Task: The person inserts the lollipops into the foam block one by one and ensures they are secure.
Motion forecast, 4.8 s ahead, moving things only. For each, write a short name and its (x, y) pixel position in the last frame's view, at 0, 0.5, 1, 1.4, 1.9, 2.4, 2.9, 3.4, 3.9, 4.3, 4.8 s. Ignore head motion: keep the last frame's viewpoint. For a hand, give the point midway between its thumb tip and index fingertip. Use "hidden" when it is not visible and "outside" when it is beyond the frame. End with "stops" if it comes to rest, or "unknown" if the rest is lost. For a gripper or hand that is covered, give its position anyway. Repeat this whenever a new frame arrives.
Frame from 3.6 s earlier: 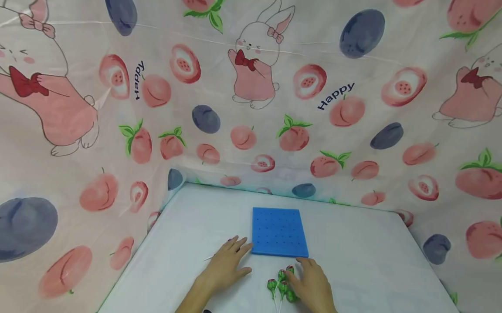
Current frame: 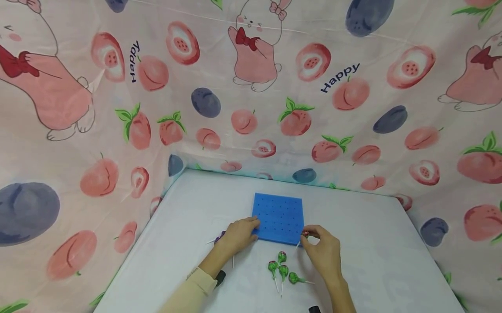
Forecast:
green and red wrapped lollipop: (304, 235) (305, 230) (304, 224) (303, 222) (303, 219) (303, 218) stops
right hand: (304, 233) (304, 229) (303, 224) (303, 222) (302, 219) (302, 217) stops

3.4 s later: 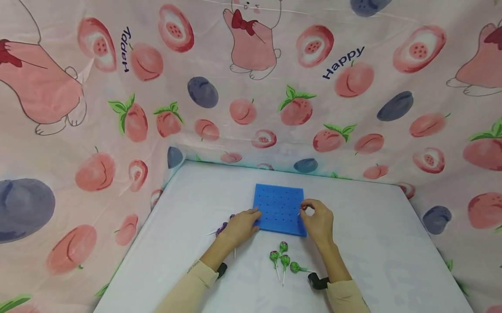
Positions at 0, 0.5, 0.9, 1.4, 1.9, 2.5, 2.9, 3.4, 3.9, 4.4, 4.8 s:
right hand: (302, 207) (301, 208) (301, 209) (300, 209) (300, 209) (302, 208) (302, 214) (297, 222) (292, 229) (287, 235) (285, 239)

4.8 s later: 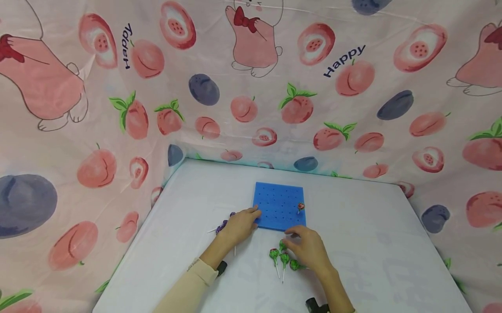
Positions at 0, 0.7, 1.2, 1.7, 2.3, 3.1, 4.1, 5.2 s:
green and red wrapped lollipop: (283, 244) (283, 244) (283, 243) (283, 242) (284, 242) (287, 238) (292, 232) (303, 219)
right hand: (285, 237) (282, 242) (282, 243) (282, 242) (283, 241) (287, 237) (292, 231) (303, 219)

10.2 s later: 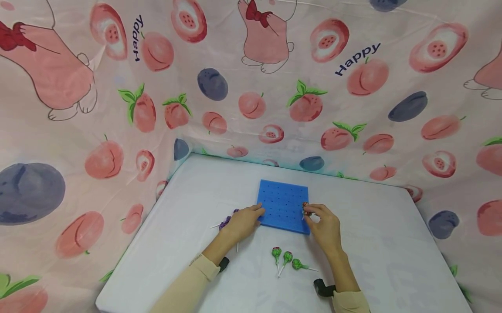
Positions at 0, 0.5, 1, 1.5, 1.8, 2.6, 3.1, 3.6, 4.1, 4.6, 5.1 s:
right hand: (306, 213) (305, 213) (304, 213) (298, 216) (294, 220) (283, 229) (273, 240) (270, 245) (270, 251) stops

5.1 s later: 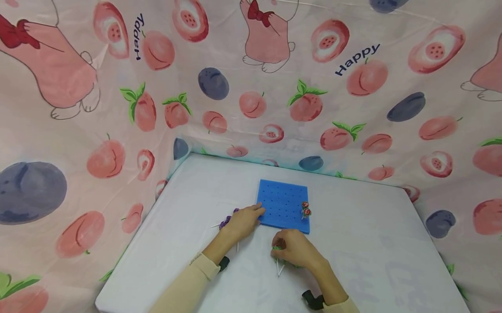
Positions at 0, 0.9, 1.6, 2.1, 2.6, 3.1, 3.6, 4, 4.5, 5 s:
green and red wrapped lollipop: (276, 249) (278, 238) (282, 229) (288, 220) (291, 215) (293, 211) (298, 206) (299, 205) (300, 202) (301, 199)
right hand: (273, 250) (275, 238) (280, 229) (286, 222) (289, 217) (291, 213) (296, 207) (298, 205) (299, 203) (300, 199)

